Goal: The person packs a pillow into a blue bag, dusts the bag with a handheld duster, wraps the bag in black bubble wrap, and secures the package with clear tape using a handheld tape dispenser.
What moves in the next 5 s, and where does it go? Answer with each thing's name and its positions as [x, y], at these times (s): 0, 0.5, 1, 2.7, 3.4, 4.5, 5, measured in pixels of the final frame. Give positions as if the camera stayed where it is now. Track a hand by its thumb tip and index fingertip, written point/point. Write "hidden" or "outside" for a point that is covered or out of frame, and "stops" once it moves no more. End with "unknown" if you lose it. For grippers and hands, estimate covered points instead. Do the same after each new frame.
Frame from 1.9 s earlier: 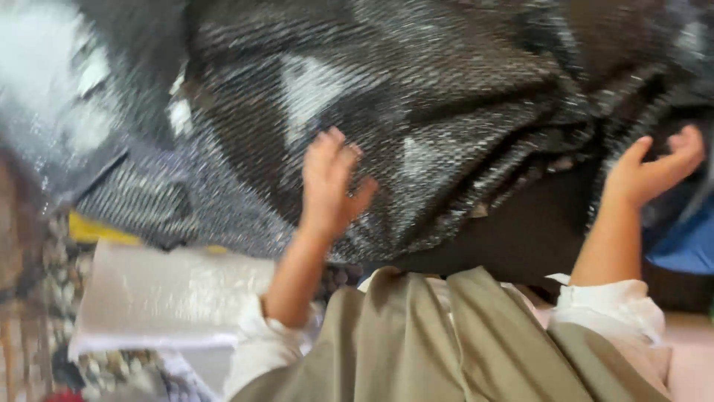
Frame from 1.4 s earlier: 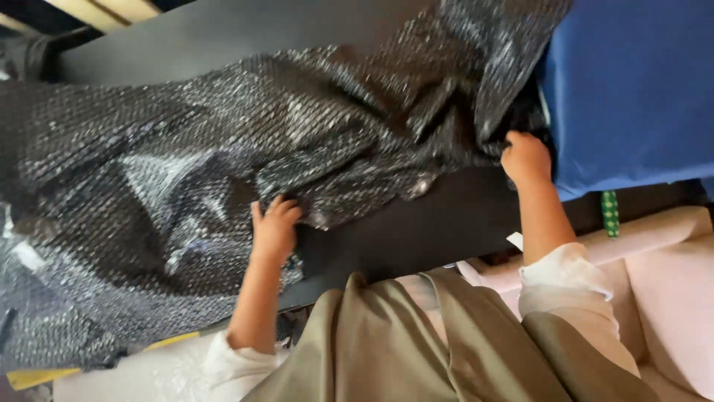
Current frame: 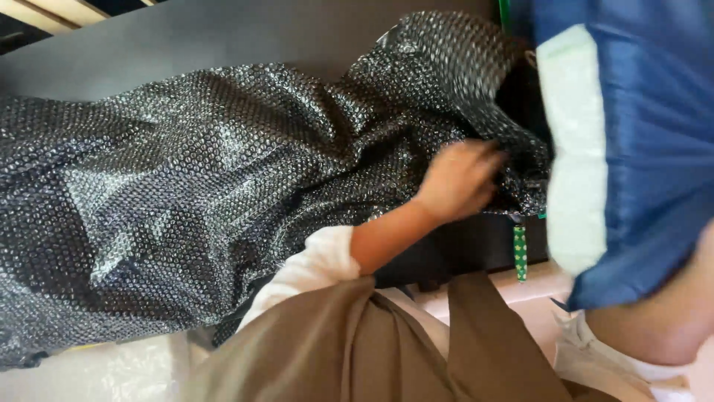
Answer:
large black bubble wrap sheet: [268, 168] [279, 134] [265, 147] [43, 223] [43, 223] [454, 214] [470, 203]
blue tote bag with pillow inside: hidden hidden [623, 151] [334, 175] [232, 188] [255, 184] [272, 177]
left hand: [491, 190]/[498, 156] [493, 127]/[487, 91] [372, 185]/[379, 176] [194, 248]/[184, 220] [124, 245]/[113, 235] [320, 254]/[324, 252] [326, 261]/[331, 255]

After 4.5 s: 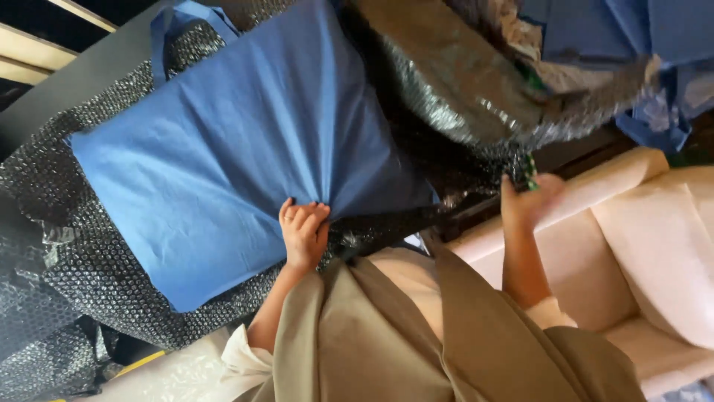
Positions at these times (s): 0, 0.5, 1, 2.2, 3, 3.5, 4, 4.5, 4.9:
large black bubble wrap sheet: [430, 123] [437, 96] [451, 27] [506, 80] [456, 132] outside stops
blue tote bag with pillow inside: [245, 156] [261, 149] [250, 148] [257, 143] [245, 180] [251, 164] [275, 151] [283, 155] [278, 160]
left hand: [324, 215]/[326, 211] [331, 221]/[334, 213] [334, 215]/[333, 211] [378, 203]/[371, 195] [363, 221]/[359, 202] [176, 273]/[162, 271] [197, 273]/[182, 261] [193, 272]/[180, 257] [187, 269]/[171, 254]
right hand: [505, 179]/[533, 178] outside outside [636, 115]/[676, 110] [462, 195]/[464, 189] [388, 161]/[402, 142] [401, 156]/[417, 138] [421, 145]/[438, 132] [412, 149]/[425, 135]

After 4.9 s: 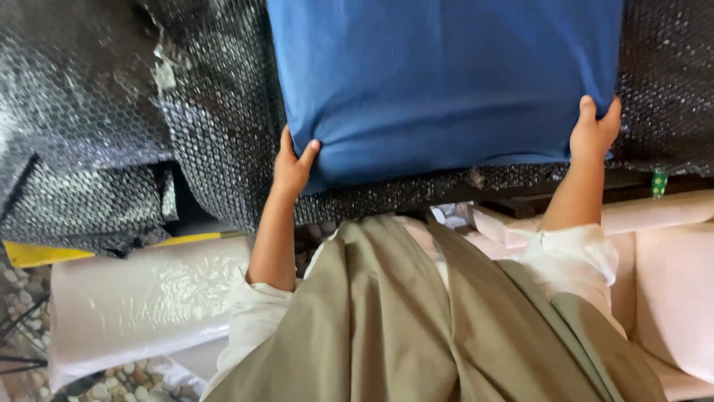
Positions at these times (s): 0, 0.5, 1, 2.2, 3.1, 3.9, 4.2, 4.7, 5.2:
large black bubble wrap sheet: [223, 112] [223, 112] [203, 136] [307, 52] outside outside [403, 48] outside outside
blue tote bag with pillow inside: [446, 61] [450, 44] [504, 42] stops
left hand: [318, 142]/[291, 123] [295, 146]/[271, 130] [229, 178]/[204, 172] [390, 194]/[387, 158] outside [378, 157]/[364, 100] [380, 162]/[374, 107] [436, 141]/[387, 93] [429, 137]/[372, 73]
right hand: [591, 99]/[607, 90] [598, 92]/[618, 82] [227, 87]/[226, 40] [337, 100]/[353, 56] [341, 102]/[365, 52] [374, 96]/[373, 56] [404, 192]/[398, 179] [501, 180]/[487, 167] outside

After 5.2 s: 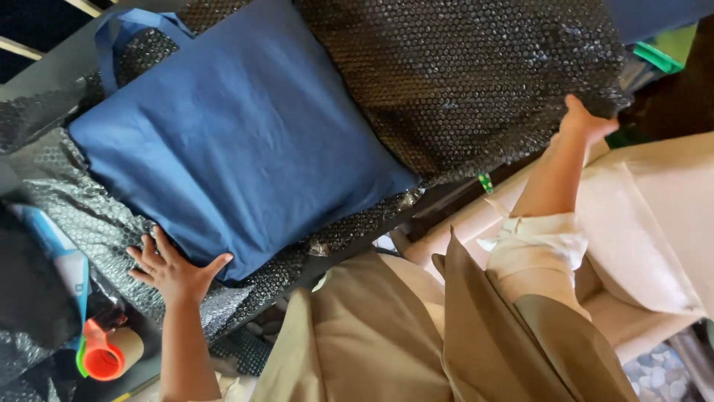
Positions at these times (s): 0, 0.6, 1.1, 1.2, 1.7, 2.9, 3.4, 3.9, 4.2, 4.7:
large black bubble wrap sheet: [446, 84] [309, 141] [275, 168] [267, 167] [239, 175] [239, 138] [233, 152] [221, 173] [234, 173] [232, 179]
left hand: [230, 257]/[150, 231] [169, 247]/[167, 226] [197, 240]/[186, 240] [195, 243]/[184, 243] [202, 248]/[186, 255] [164, 225]/[121, 191] [154, 219]/[132, 194] [136, 223]/[122, 198] [175, 229]/[143, 201] [152, 220]/[149, 198]
right hand: [573, 95]/[610, 112] [290, 264]/[263, 256] [270, 300]/[253, 288] [260, 306]/[240, 289] [143, 105]/[147, 61] [73, 147]/[85, 139] [70, 157]/[92, 147] [165, 276]/[150, 227] [184, 255]/[182, 250] [172, 254]/[171, 253]

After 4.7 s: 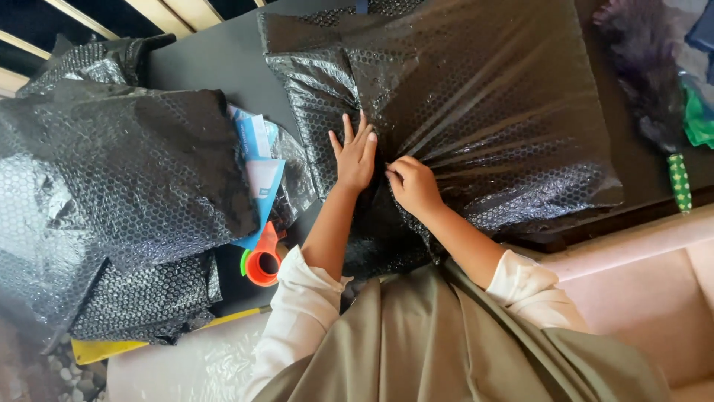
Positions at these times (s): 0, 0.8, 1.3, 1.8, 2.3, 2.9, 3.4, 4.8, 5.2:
large black bubble wrap sheet: [446, 123] [463, 131] [453, 118] [444, 114] stops
orange and green tape dispenser: [263, 260] [263, 260] [263, 260] [263, 260] [263, 260] [334, 216] [397, 147] [404, 137] [408, 158]
left hand: [377, 137]/[372, 119] [391, 148]/[385, 121] [390, 154]/[382, 126] [390, 157]/[378, 134] [301, 261]/[245, 244] [350, 248]/[312, 211] [400, 172]/[375, 140] [405, 162]/[403, 170] [400, 169]/[399, 185]
right hand: [388, 171]/[388, 170] [411, 244]/[418, 241] [402, 197]/[393, 176] [393, 192]/[372, 115] [397, 191]/[373, 116] [397, 187]/[385, 138] [401, 212]/[395, 189] [424, 162]/[431, 160] [445, 160]/[461, 152]

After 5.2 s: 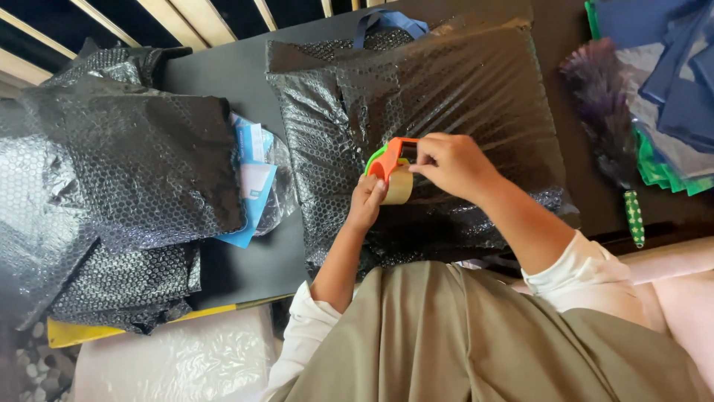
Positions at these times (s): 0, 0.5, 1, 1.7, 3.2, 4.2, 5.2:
orange and green tape dispenser: [390, 173] [393, 182] [396, 185] [391, 189] [397, 190] [322, 226] [258, 254]
strip of clear tape: hidden [416, 132] [412, 146] [420, 153] [365, 130] [359, 134] [359, 134]
left hand: [382, 181]/[380, 197] [399, 204]/[377, 206] [399, 210]/[394, 206] [394, 215]/[391, 207] [404, 218]/[387, 215] [328, 250]/[323, 244] [297, 265]/[282, 260]
right hand: [416, 171]/[429, 164] [415, 107]/[435, 103] [412, 133]/[421, 129] [432, 149]/[441, 146] [364, 145]/[370, 136] [445, 203]/[433, 189] [434, 228]/[430, 223]

